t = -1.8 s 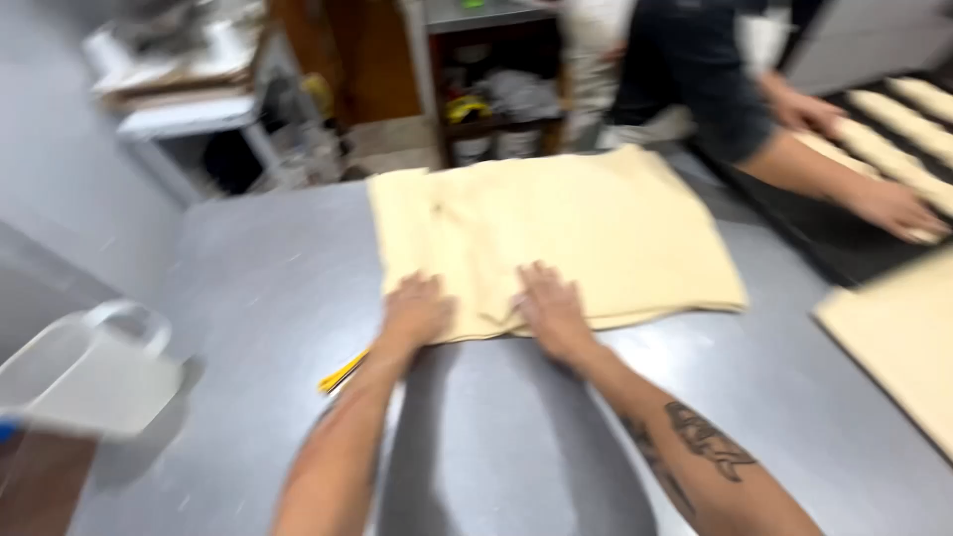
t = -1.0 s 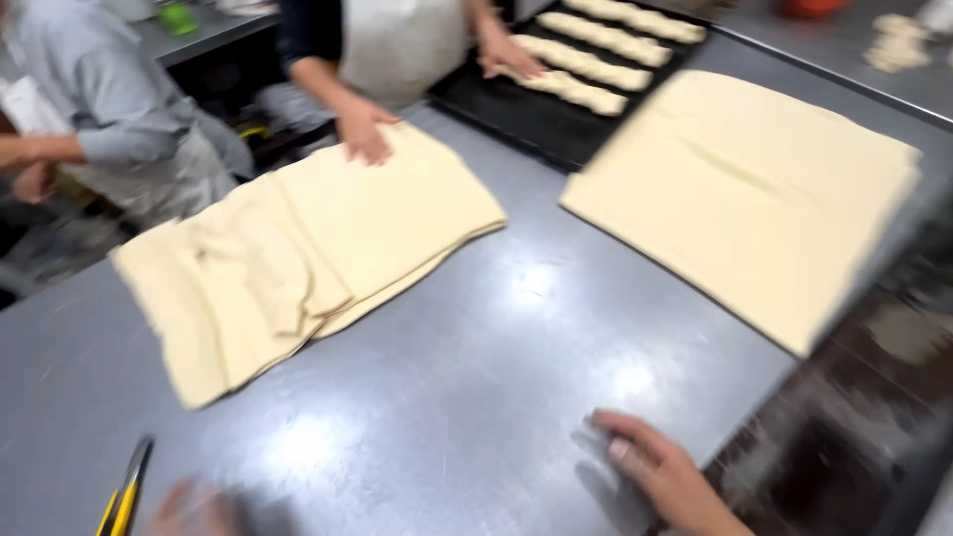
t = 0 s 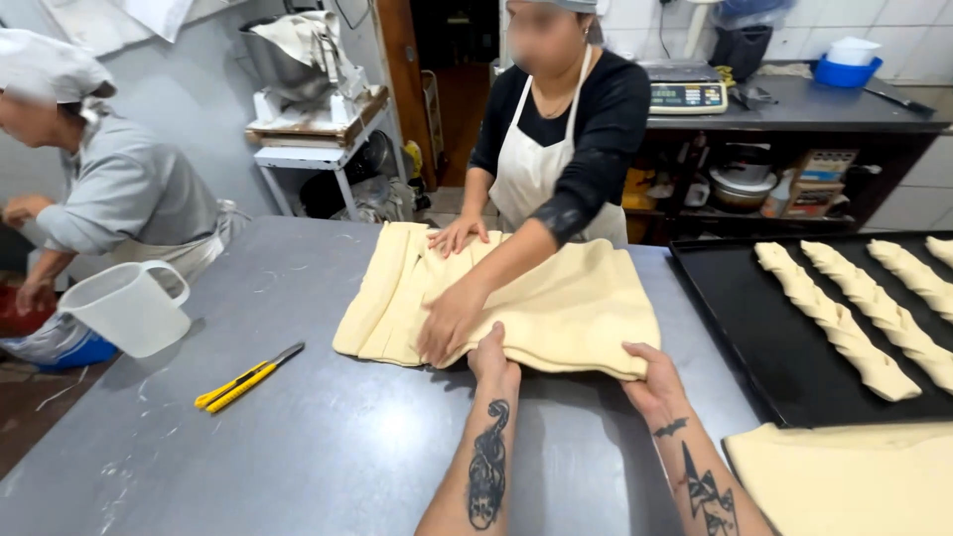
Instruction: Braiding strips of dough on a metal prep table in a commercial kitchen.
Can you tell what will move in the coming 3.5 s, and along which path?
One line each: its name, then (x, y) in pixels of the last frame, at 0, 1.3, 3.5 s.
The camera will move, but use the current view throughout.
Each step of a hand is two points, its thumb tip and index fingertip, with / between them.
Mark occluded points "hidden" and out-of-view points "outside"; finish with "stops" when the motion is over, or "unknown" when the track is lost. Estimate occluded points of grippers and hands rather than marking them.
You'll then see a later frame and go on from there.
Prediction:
large rectangular dough sheet: (558, 305) outside outside
right hand: (627, 343)/(620, 328) (314, 514)/(338, 494) unknown

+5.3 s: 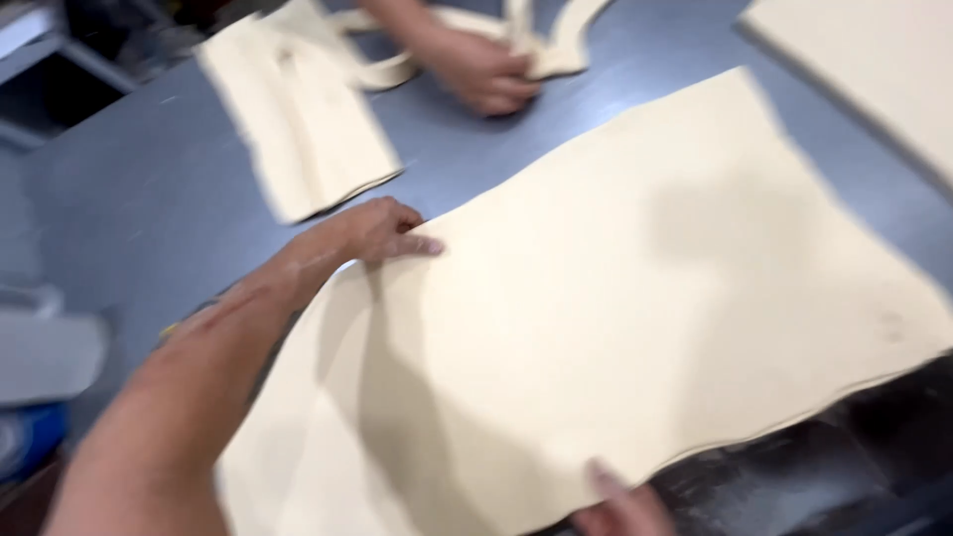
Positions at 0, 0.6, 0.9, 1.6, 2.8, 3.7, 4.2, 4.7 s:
large rectangular dough sheet: (573, 320) (508, 385) (493, 382) (462, 408) (447, 411) (470, 403) (459, 400) (459, 400)
left hand: (437, 263)/(413, 252) (213, 375)/(214, 364) (201, 360)/(196, 355) (142, 397)/(151, 397) (149, 441)/(152, 452) (160, 398)/(148, 386) (76, 498)/(117, 434) (45, 455)/(102, 389)
right hand: (616, 489)/(605, 475) outside outside (317, 354)/(331, 288) outside outside/(196, 526) outside/(159, 474) (163, 441)/(145, 395)

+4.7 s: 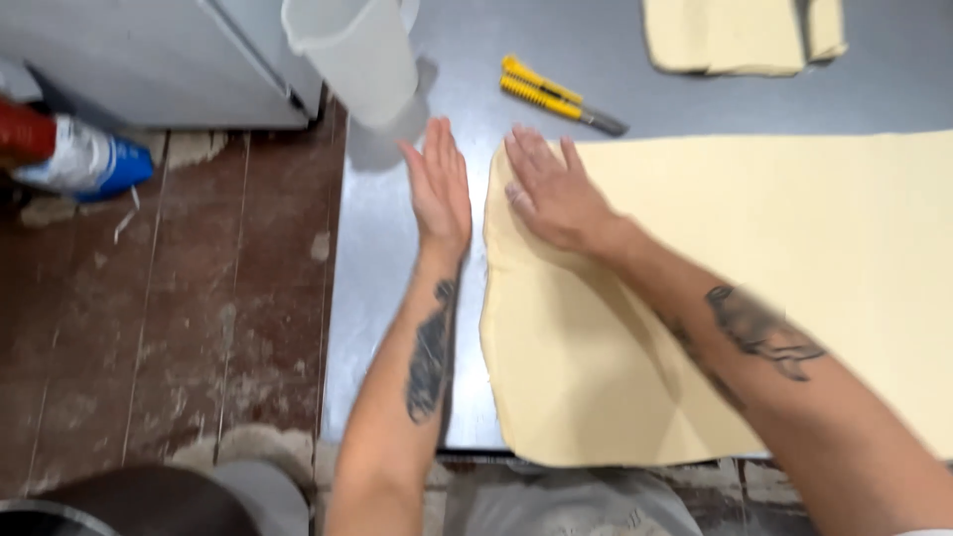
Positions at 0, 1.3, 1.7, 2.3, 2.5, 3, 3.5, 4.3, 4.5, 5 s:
large rectangular dough sheet: (849, 295) (849, 295) (849, 295) (809, 306) (798, 295) (761, 280) (777, 306) (751, 304) stops
left hand: (412, 150)/(448, 121) (514, 364)/(495, 308) (758, 363)/(762, 309) (801, 367)/(797, 302) (824, 419)/(816, 336) outside outside outside/(946, 121) outside outside/(929, 313)
right hand: (510, 198)/(505, 146) (541, 396)/(542, 341) (930, 500)/(905, 471) (880, 448)/(831, 422) outside outside outside outside outside outside

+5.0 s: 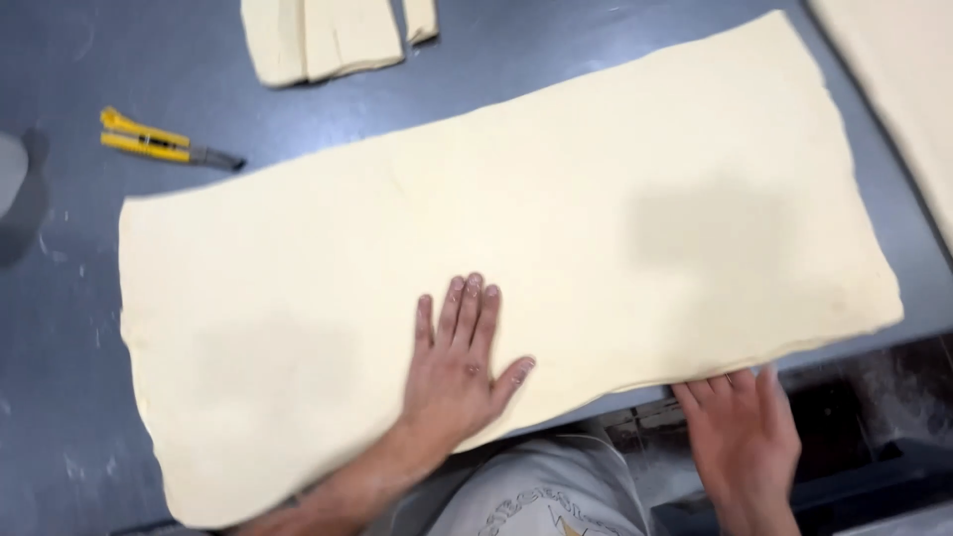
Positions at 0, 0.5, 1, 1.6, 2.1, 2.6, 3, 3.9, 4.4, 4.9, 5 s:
large rectangular dough sheet: (499, 268) (466, 284) (452, 282) (569, 262) (569, 262) (569, 262) (569, 262) (569, 262) (516, 278) (507, 278) (508, 278)
yellow utility knife: (168, 144) (168, 144) (168, 144) (168, 144) (168, 144) (171, 97) (187, 183) (352, 517) (349, 499) (363, 462) (349, 452)
left hand: (526, 353)/(486, 280) (598, 244)/(551, 172) (733, 91)/(672, 74) (455, 120)/(437, 115) (43, 377)/(60, 333) (43, 277)/(65, 251) (117, 371)/(93, 325) (91, 418)/(126, 402) (153, 441)/(162, 407) (107, 208)/(88, 197) (127, 214)/(111, 197)
right hand: (729, 352)/(689, 333) (817, 333)/(765, 307) (863, 332)/(822, 317) (739, 307)/(792, 261) (336, 309)/(356, 265) (113, 108)/(154, 114) (130, 217)/(139, 209) outside (310, 514)/(308, 511) (321, 479)/(320, 486) (310, 467)/(307, 477)

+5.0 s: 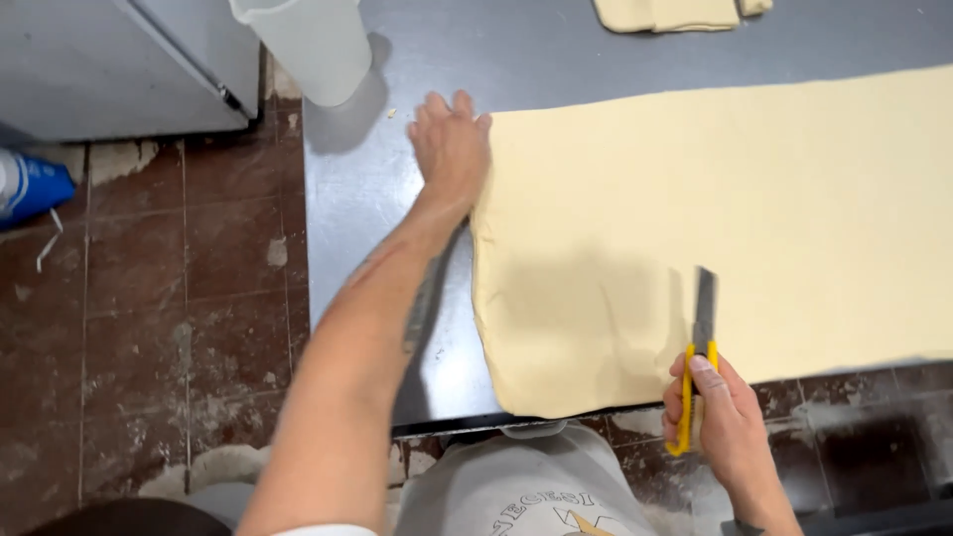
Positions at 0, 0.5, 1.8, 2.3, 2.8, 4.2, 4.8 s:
yellow utility knife: (697, 362) (592, 204) (643, 506) (672, 192) (667, 203) (812, 507) (839, 131)
left hand: (492, 120)/(463, 106) (530, 278)/(498, 224) (538, 361)/(507, 300) (642, 381)/(611, 309) (639, 392)/(613, 316) (761, 376)/(732, 298) (886, 333)/(841, 264)
right hand: (701, 361)/(677, 375) (576, 187)/(594, 222) (631, 512)/(655, 502) (665, 183)/(682, 205) (662, 200)/(674, 235) (827, 495)/(853, 481) (868, 123)/(871, 155)

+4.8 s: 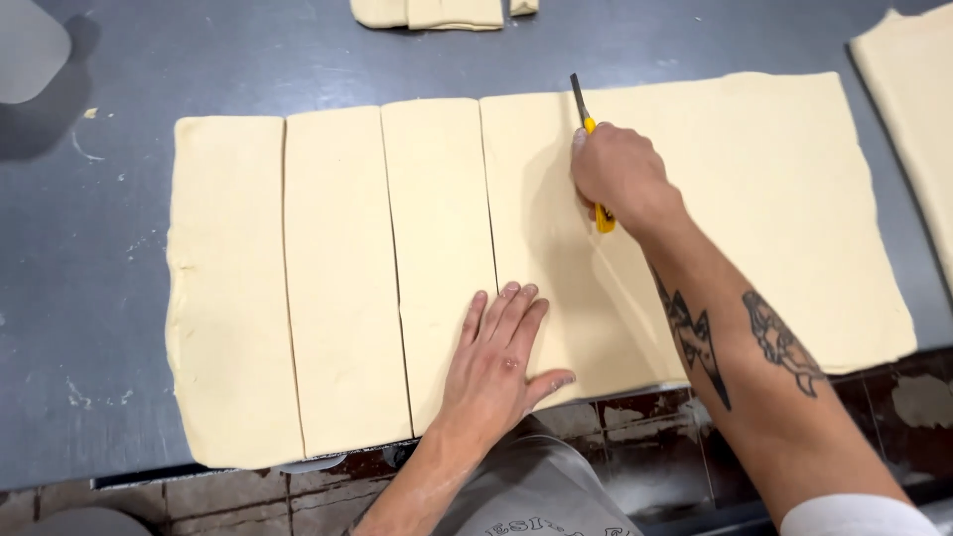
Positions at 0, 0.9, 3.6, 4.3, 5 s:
yellow utility knife: (591, 149) (731, 257) hidden outside (917, 124)
left hand: (572, 376)/(536, 300) (694, 382)/(661, 299) (899, 256)/(846, 217) (897, 368)/(908, 313) (909, 303)/(880, 219)
right hand: (582, 145)/(592, 178) (723, 257)/(734, 275) unknown

